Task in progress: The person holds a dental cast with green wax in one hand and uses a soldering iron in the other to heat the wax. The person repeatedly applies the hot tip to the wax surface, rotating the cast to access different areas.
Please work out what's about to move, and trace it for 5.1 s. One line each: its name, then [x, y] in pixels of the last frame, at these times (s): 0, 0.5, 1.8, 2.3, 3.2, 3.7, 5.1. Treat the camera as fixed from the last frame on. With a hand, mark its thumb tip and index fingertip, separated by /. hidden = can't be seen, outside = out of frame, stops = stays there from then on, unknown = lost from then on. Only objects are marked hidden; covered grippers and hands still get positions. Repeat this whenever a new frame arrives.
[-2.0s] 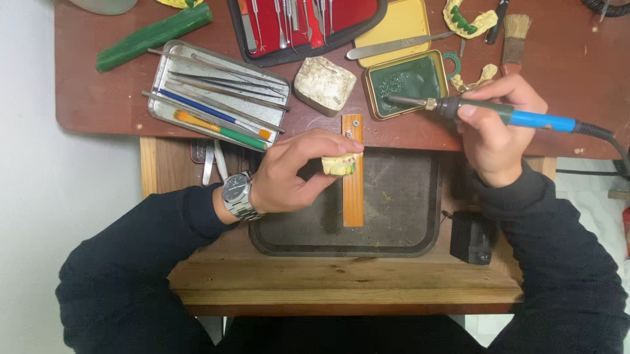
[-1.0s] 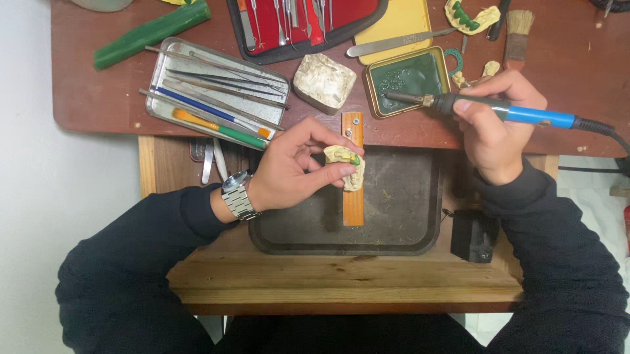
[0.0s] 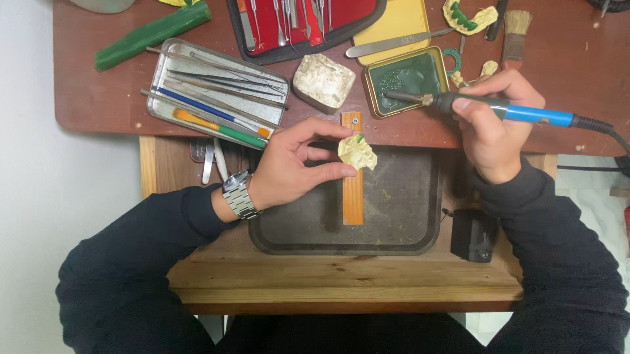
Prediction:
blue and green soldering iron: [482, 107] [481, 107] [467, 135] stops
right hand: [459, 100]/[468, 98] [456, 100]/[468, 96] [450, 144]/[455, 122] [444, 144]/[451, 123] stops

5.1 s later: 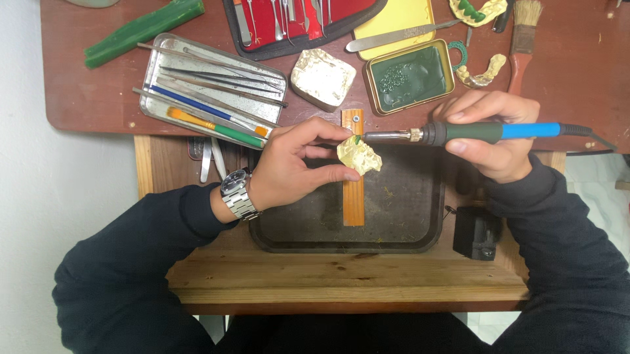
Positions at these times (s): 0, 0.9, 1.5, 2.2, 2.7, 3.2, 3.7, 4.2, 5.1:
blue and green soldering iron: [469, 133] [469, 133] [469, 135] [469, 135] [469, 135] [468, 135] [468, 135] [468, 136] [486, 112]
right hand: [449, 144]/[457, 120] [448, 145]/[456, 121] [447, 146]/[455, 122] [446, 147]/[454, 123] [447, 147]/[455, 123] [446, 147]/[454, 123] [447, 147]/[455, 123] [447, 149]/[455, 124] [480, 118]/[486, 101]

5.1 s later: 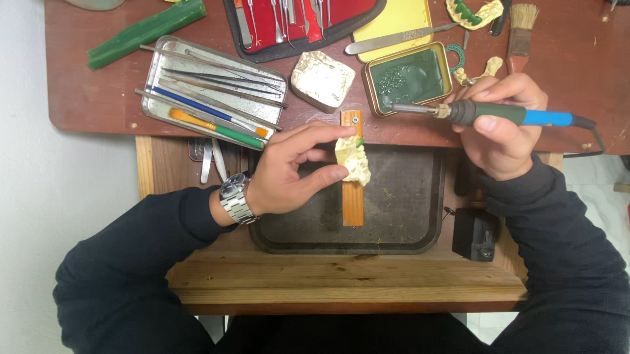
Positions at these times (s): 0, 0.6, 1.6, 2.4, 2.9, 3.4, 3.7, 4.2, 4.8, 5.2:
yellow dental cast with green wax: [352, 159] [350, 179] [354, 171] [356, 157] stops
blue and green soldering iron: [482, 113] [481, 114] [481, 113] [484, 108] [484, 108] [485, 108] [478, 127] [464, 135] stops
left hand: [345, 170]/[350, 131] [341, 191]/[352, 148] [350, 196]/[346, 147] [351, 175]/[349, 134] [350, 176]/[349, 134] [350, 176]/[349, 134] [350, 174]/[343, 135] stops
right hand: [477, 119]/[483, 102] [475, 119]/[482, 102] [470, 114]/[478, 102] [460, 99]/[472, 97] [461, 99]/[473, 97] [462, 99]/[472, 98] [460, 131]/[471, 109] [444, 143]/[451, 121] stops

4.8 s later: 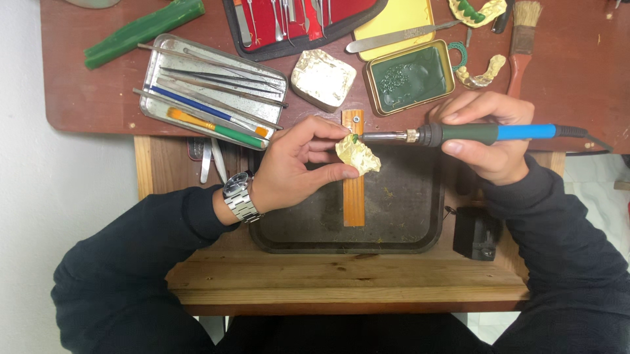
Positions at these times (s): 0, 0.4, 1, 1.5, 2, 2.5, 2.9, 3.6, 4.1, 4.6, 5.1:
yellow dental cast with green wax: [357, 154] [358, 155] [358, 156] [357, 155] [358, 156] [358, 156] [358, 156] [358, 156] [358, 157] [354, 157] [338, 138]
blue and green soldering iron: [465, 134] [465, 134] [465, 134] [465, 134] [466, 134] [466, 134] [466, 132] [467, 133] [468, 132] [475, 120] [489, 109]
left hand: [352, 175]/[345, 136] [353, 176]/[344, 137] [352, 176]/[345, 135] [352, 177]/[345, 136] [352, 177]/[345, 136] [352, 177]/[345, 136] [352, 177]/[345, 137] [351, 178]/[346, 137] [352, 178]/[346, 137] [348, 171]/[351, 136] [323, 138]/[342, 108]
right hand: [444, 144]/[453, 122] [445, 144]/[453, 123] [446, 143]/[454, 122] [444, 145]/[453, 123] [446, 144]/[454, 122] [446, 145]/[454, 123] [446, 142]/[454, 121] [447, 142]/[455, 121] [447, 143]/[456, 122] [464, 127]/[472, 108] [480, 113]/[491, 97]

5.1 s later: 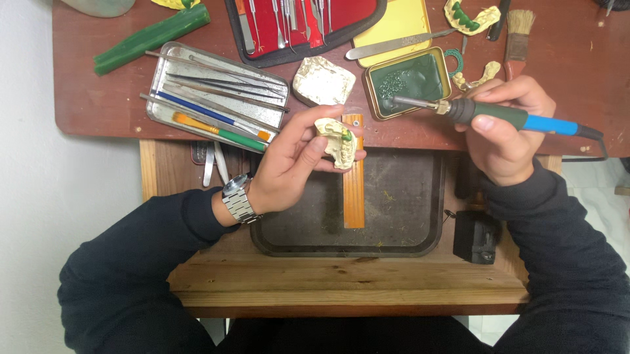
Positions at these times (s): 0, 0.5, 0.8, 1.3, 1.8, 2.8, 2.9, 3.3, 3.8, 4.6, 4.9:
yellow dental cast with green wax: [338, 141] [327, 154] [326, 160] [328, 146] [329, 141] [342, 161] [342, 162] [342, 165] [342, 158] stops
blue and green soldering iron: [484, 113] [484, 112] [483, 112] [490, 110] [484, 110] [484, 111] [484, 111] [485, 111] [481, 126] [459, 143] [458, 144]
left hand: [324, 141]/[342, 112] [345, 163]/[340, 146] [346, 165]/[343, 150] [345, 158]/[333, 120] [340, 153]/[340, 126] [344, 163]/[349, 151] [344, 161]/[348, 151] [335, 155]/[348, 155] [343, 160]/[348, 150] [343, 161]/[343, 141] [343, 161]/[344, 143]
right hand: [476, 117]/[486, 102] [472, 114]/[482, 101] [470, 115]/[480, 100] [475, 108]/[486, 98] [460, 103]/[472, 97] [463, 104]/[475, 100] [462, 103]/[474, 99] [465, 104]/[475, 99] [468, 128]/[479, 111] [445, 158]/[447, 134] [445, 157]/[447, 134]

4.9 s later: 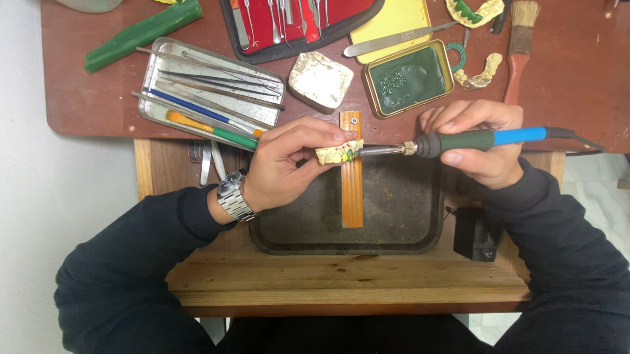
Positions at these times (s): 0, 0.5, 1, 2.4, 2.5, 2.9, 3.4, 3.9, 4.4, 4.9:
blue and green soldering iron: [459, 142] [459, 142] [458, 141] [458, 141] [458, 141] [458, 141] [462, 139] [486, 113] [490, 108] [494, 105]
left hand: [340, 159]/[341, 142] [340, 160]/[340, 143] [341, 162]/[341, 143] [340, 161]/[341, 146] [340, 163]/[341, 146] [341, 163]/[342, 147] [341, 163]/[342, 148] [342, 166]/[341, 141] [337, 161]/[336, 132] [330, 154]/[335, 120]
right hand: [444, 155]/[447, 132] [444, 156]/[447, 132] [443, 155]/[448, 132] [443, 156]/[447, 132] [443, 155]/[448, 132] [443, 155]/[448, 131] [451, 150]/[454, 127] [478, 117]/[487, 99] [484, 108]/[491, 95] [491, 104]/[496, 92]

